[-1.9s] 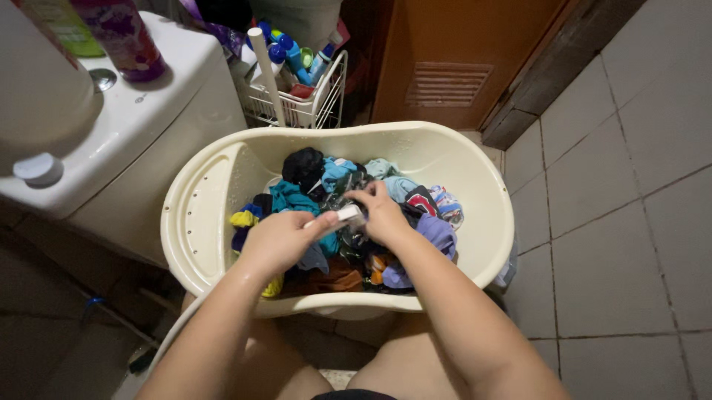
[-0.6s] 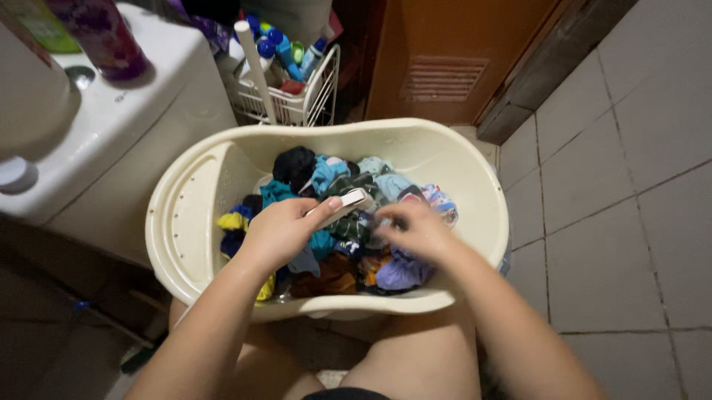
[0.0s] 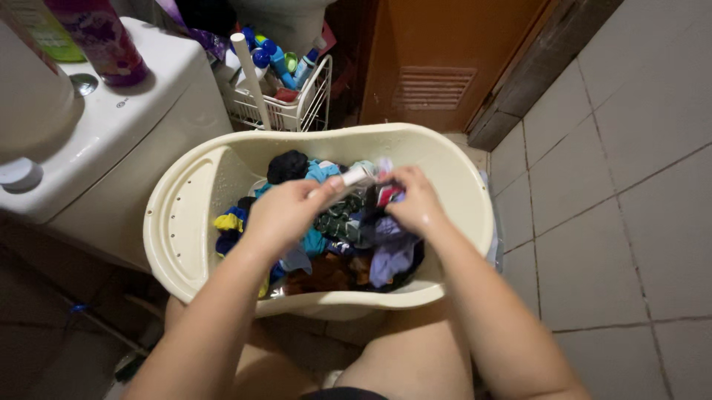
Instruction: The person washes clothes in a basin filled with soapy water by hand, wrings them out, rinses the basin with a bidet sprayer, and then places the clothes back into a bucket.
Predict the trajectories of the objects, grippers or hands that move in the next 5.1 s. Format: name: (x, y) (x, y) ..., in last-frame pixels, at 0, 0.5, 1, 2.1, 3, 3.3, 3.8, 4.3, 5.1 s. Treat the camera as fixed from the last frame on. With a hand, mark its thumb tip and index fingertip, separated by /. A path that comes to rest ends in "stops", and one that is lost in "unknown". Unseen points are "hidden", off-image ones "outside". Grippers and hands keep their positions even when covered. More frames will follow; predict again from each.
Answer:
white bidet sprayer: (349, 179) (344, 188) (322, 177) (345, 195) (339, 199) (338, 194) (334, 182) (331, 179) (360, 192)
white garment with red and blue print: (385, 172) (371, 171) (371, 171) (371, 171) (371, 171) (370, 174) (417, 179) (399, 178) (381, 213)
dark gray garment with red letter: (385, 209) (367, 214) (327, 234) stops
lavender garment: (392, 253) (419, 251) stops
left hand: (339, 183)/(326, 203) (337, 189)/(315, 217) (313, 181)/(296, 209) (342, 194)/(322, 215) (332, 199)/(314, 226) (329, 197)/(315, 224) (322, 185)/(316, 216) (318, 183)/(316, 208) (350, 192)/(332, 224)
right hand: (386, 207)/(384, 184) (370, 224)/(377, 189) (344, 232)/(344, 196) (366, 216)/(385, 191) (372, 218)/(385, 180) (375, 206)/(382, 189) (424, 138)/(423, 103) (432, 146)/(431, 111) (373, 207)/(382, 184)

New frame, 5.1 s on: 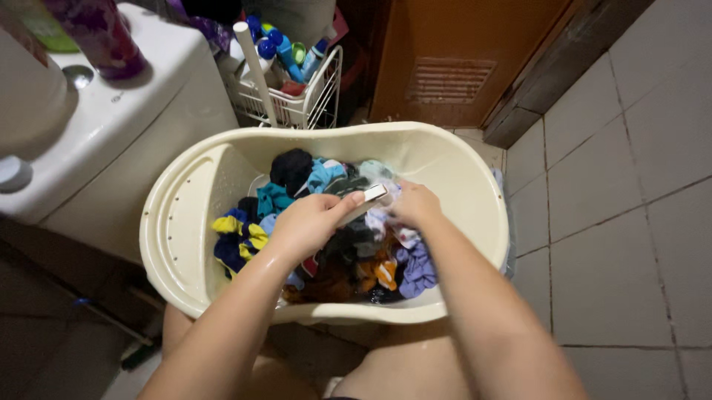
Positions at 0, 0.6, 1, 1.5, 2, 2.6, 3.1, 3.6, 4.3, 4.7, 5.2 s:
white bidet sprayer: (369, 197) (355, 188) (340, 183) (342, 179) (335, 193) (327, 192) (322, 191) (320, 192) (320, 190) (316, 195) (310, 198)
dark green striped garment: (350, 187) (367, 184) (377, 182) (392, 181) (366, 167) (375, 196) (374, 191) (353, 169) stops
white garment with red and blue print: (389, 217) (397, 225) (411, 225) (442, 200) (397, 167) stops
dark gray garment with red letter: (337, 250) (337, 250) (337, 250) (337, 250) (328, 244) (376, 258) (430, 236) stops
navy printed garment: hidden hidden hidden hidden hidden hidden (379, 212) (379, 212) (416, 203) (390, 203) (390, 203)
orange and white garment: (380, 272) (380, 272) (380, 272) (380, 272) (380, 272) (380, 272) (380, 272) (393, 215) (358, 232) stops
left hand: (359, 196)/(338, 227) (346, 191)/(326, 220) (329, 187)/(311, 218) (328, 183)/(313, 220) (322, 198)/(304, 229) (315, 197)/(298, 228) (309, 195)/(292, 228) (307, 197)/(293, 228) (306, 196)/(294, 228) (303, 201)/(290, 231) (299, 204)/(284, 237)
right hand: (381, 209)/(392, 185) (375, 217)/(368, 173) (391, 196)/(384, 170) (422, 176)/(408, 149) (367, 251)/(356, 192) (410, 213)/(395, 189) (404, 245)/(395, 197) (343, 243)/(334, 213) (378, 258)/(365, 209) (353, 244)/(335, 208) (349, 251)/(331, 214)

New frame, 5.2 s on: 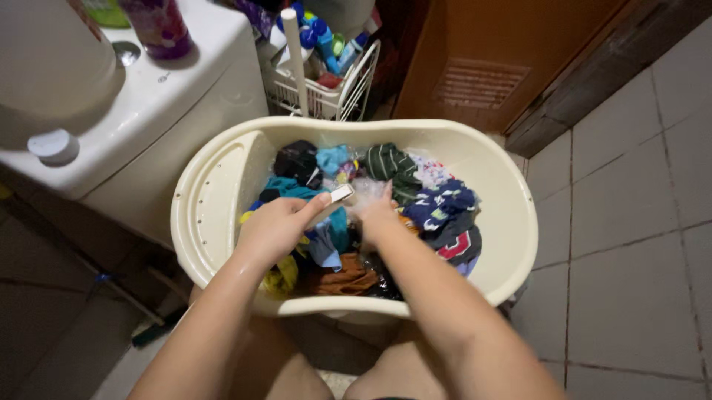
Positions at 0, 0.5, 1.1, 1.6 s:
white bidet sprayer: (337, 196) (345, 206) (315, 184) (304, 182)
black garment with yellow and pink print: (350, 173) (350, 186) (381, 199) (380, 174)
left hand: (326, 200)/(308, 232) (334, 210)/(315, 238) (301, 188)/(291, 223) (290, 190)/(275, 224)
right hand: (366, 252)/(350, 214) (353, 250)/(348, 229) (412, 223)/(397, 193) (350, 252)/(337, 209)

